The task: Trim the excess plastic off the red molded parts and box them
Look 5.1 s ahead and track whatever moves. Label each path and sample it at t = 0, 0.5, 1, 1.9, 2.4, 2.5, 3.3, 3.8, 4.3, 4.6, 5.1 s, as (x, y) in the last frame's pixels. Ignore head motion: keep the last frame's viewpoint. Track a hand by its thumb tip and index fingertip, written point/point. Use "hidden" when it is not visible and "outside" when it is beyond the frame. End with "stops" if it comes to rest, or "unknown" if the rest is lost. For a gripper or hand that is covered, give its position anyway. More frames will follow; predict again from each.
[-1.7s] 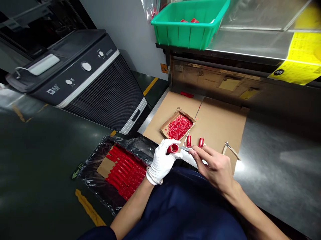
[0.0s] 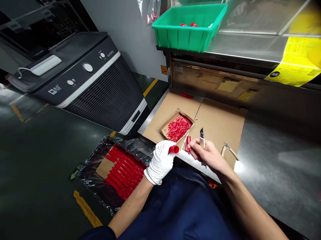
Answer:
red molded plastic part: (173, 150) (172, 149) (173, 154) (173, 150) (172, 149) (175, 151) (181, 154) (190, 139) stops
red molded plastic part: (188, 143) (188, 143) (188, 143) (188, 143) (188, 143) (188, 143) (191, 145) (204, 147) (211, 143) (198, 143) (190, 147)
metal utility knife: (202, 139) (192, 146) (187, 151) (186, 151) (193, 153) (193, 151) (190, 136) (214, 141) (217, 147) (214, 143) (201, 146)
left hand: (176, 151)/(176, 146) (178, 152)/(174, 142) (175, 157)/(179, 152) (174, 153)/(177, 147) (177, 152)/(176, 144) (178, 154)/(177, 145) (187, 145)/(185, 145) (195, 140)/(193, 138) (212, 143)/(210, 140) (197, 145)/(201, 141) (188, 149)/(194, 145)
right hand: (188, 145)/(188, 153) (184, 149)/(185, 155) (193, 154)/(191, 147) (191, 155)/(188, 149) (186, 156)/(189, 161) (183, 152)/(187, 159) (192, 138)/(195, 137) (206, 141)/(207, 140) (208, 147)/(209, 142) (218, 148)/(213, 145) (206, 149)/(204, 143)

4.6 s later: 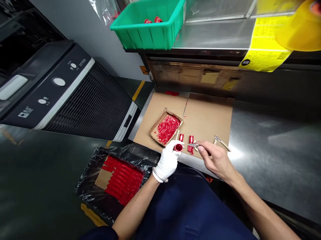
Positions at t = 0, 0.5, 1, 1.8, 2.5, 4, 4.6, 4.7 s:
red molded plastic part: (178, 148) (170, 155) (167, 154) (169, 155) (167, 157) (163, 159) stops
metal utility knife: (195, 145) (181, 151) (179, 154) (180, 153) (182, 150) (175, 156) stops
left hand: (178, 150)/(182, 145) (168, 157)/(174, 151) (166, 158)/(171, 150) (172, 157)/(172, 149) (175, 161)/(166, 146) (160, 159)/(169, 157) (159, 158)/(166, 153) (161, 159)/(166, 153)
right hand: (199, 150)/(195, 147) (185, 154)/(184, 148) (183, 157)/(182, 152) (169, 156)/(178, 165) (171, 154)/(175, 160) (179, 158)/(180, 154) (178, 160)/(178, 155) (179, 162)/(178, 157)

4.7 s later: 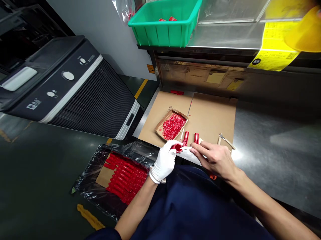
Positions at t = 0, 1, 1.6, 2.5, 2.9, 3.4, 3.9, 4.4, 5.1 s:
red molded plastic part: (177, 148) hidden (198, 134) (195, 138) stops
red molded plastic part: (196, 138) (196, 143) (220, 149) (195, 143) (182, 146) (177, 149) stops
metal utility knife: (188, 148) (197, 133) (233, 139) (214, 138) (199, 143) (190, 147) (188, 148) (189, 148) (195, 151)
right hand: (194, 152)/(192, 148) (196, 132)/(198, 132) (222, 137)/(221, 138) (208, 141)/(203, 138) (203, 146)/(200, 146) (195, 150)/(194, 146) (193, 152)/(192, 146) (194, 152)/(193, 146) (191, 155)/(192, 156)

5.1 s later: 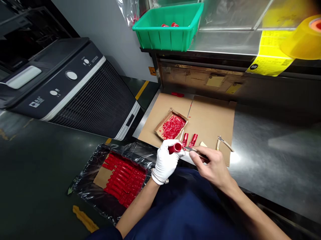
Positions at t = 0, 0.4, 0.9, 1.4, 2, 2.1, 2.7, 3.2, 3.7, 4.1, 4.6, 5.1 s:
red molded plastic part: (175, 149) (177, 151) (178, 150) (175, 150) (175, 152) (175, 152) (175, 150) (176, 150) (176, 150) (178, 149) (173, 164) (167, 158)
metal utility knife: (194, 151) (195, 146) (201, 143) (195, 143) (187, 149) (187, 150) (187, 150) (196, 152) (198, 148) (196, 147) (207, 138) (211, 136)
left hand: (184, 151)/(178, 143) (185, 153)/(179, 144) (182, 153)/(181, 145) (180, 153)/(178, 145) (175, 154)/(182, 149) (175, 153)/(182, 149) (174, 151)/(181, 146) (178, 153)/(180, 146) (176, 152)/(178, 146) (180, 151)/(181, 145) (176, 148)/(177, 150) (168, 145)/(171, 151)
right hand: (190, 155)/(191, 156) (186, 147)/(189, 155) (187, 147)/(190, 154) (189, 146)/(191, 154) (194, 152)/(192, 147) (193, 152)/(191, 147) (192, 154)/(190, 149) (188, 153)/(191, 161) (189, 146)/(190, 152) (185, 148)/(187, 156) (200, 137)/(201, 139) (215, 143)/(223, 141)

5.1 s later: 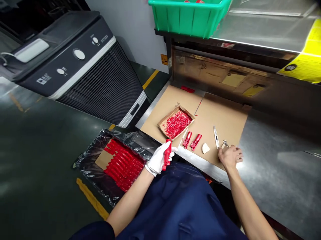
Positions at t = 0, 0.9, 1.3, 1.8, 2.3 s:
red molded plastic part: (167, 155) (153, 168) (142, 174) (137, 173) (132, 176)
small off-white wiping pad: (206, 148) (158, 162) (139, 177) (135, 169) (129, 178)
left hand: (170, 142)/(172, 149) (150, 146)/(155, 149) (140, 147)/(143, 158) (137, 147)/(141, 156) (133, 146)/(137, 154)
right hand: (219, 147)/(227, 146) (162, 168)/(156, 158) (149, 182)/(133, 177) (145, 182)/(129, 177) (141, 178)/(125, 175)

